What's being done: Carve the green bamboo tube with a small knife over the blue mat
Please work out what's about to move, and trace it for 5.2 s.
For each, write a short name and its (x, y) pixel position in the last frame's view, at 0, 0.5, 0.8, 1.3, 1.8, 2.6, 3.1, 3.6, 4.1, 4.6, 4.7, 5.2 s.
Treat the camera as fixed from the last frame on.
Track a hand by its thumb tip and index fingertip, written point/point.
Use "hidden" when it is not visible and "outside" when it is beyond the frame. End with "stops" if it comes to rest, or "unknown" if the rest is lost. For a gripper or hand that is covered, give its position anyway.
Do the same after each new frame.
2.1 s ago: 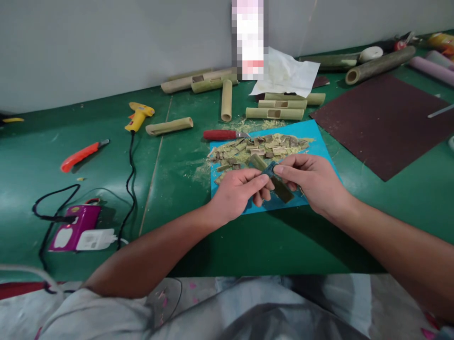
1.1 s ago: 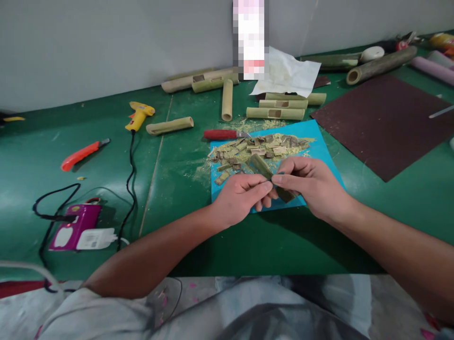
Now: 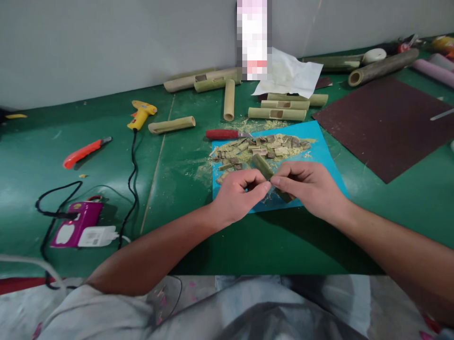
small folded sandpaper strip: (269, 182) (268, 180) (267, 178) (266, 173) (266, 172) (265, 175) (264, 178) (245, 153) (247, 152) (247, 158) (248, 161) (247, 166)
small brown sandpaper piece: (274, 180) (273, 179) (271, 178) (274, 168) (274, 172) (277, 175) (275, 178) (308, 142) (346, 124) (340, 128) stops
left hand: (268, 184)/(257, 198) (268, 182)/(257, 196) (265, 177)/(256, 193) (268, 179)/(268, 172) (262, 168)/(262, 181) (274, 177)/(258, 191) (265, 182)/(247, 200) (252, 156)/(247, 170) (250, 154)/(242, 158) (247, 159)/(260, 154) (251, 161)/(262, 154) (256, 165)/(258, 161)
right hand: (271, 180)/(280, 190) (271, 183)/(278, 190) (269, 186)/(272, 189) (276, 171)/(281, 174) (276, 174)/(276, 171) (268, 181)/(286, 194) (270, 186)/(290, 198) (303, 143)/(315, 159) (346, 117)/(353, 124) (279, 181)/(297, 182) (278, 189)/(294, 189) (279, 192)/(292, 195)

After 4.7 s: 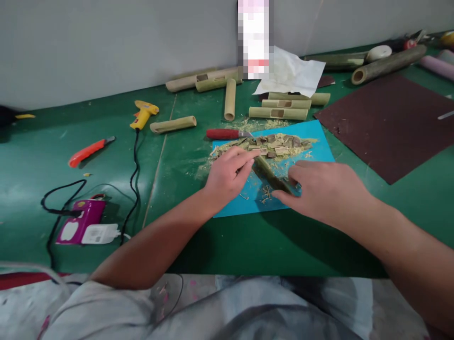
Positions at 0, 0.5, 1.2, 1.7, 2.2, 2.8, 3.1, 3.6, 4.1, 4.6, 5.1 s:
left hand: (250, 161)/(262, 154) (256, 165)/(258, 161) (255, 166)/(260, 156) (260, 168)/(266, 165) (263, 171)/(268, 169) (270, 180)/(272, 179) (266, 174)/(266, 172) (266, 175)/(265, 175) (263, 171)/(266, 168) stops

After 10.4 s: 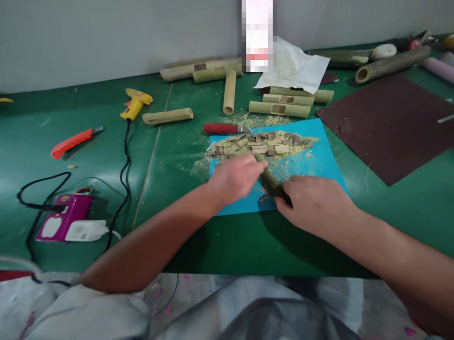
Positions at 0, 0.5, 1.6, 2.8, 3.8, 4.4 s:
green bamboo tube: (272, 181) (271, 180) (271, 180) (273, 182) (276, 175) (276, 173)
left hand: (262, 169)/(266, 163) (261, 167)/(264, 162) (262, 171)/(266, 165) (260, 171)/(265, 165) (254, 158)/(259, 151) (254, 161)/(259, 152)
right hand: (281, 195)/(291, 201) (280, 196)/(291, 200) (281, 196)/(291, 201) (282, 197)/(292, 203) (284, 188)/(296, 187) (284, 184)/(291, 181)

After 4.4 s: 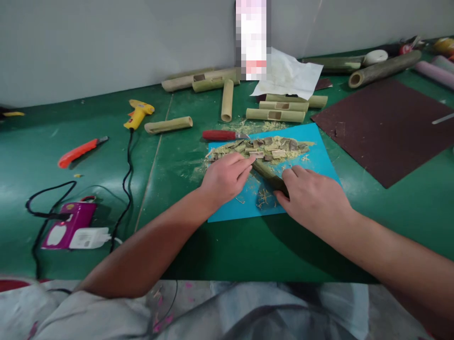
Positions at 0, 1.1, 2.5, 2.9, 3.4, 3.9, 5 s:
left hand: (250, 167)/(255, 158) (259, 176)/(265, 167) (259, 176)/(265, 167) (260, 175)/(264, 169) (258, 174)/(263, 167) (259, 174)/(263, 167) (260, 176)/(266, 167)

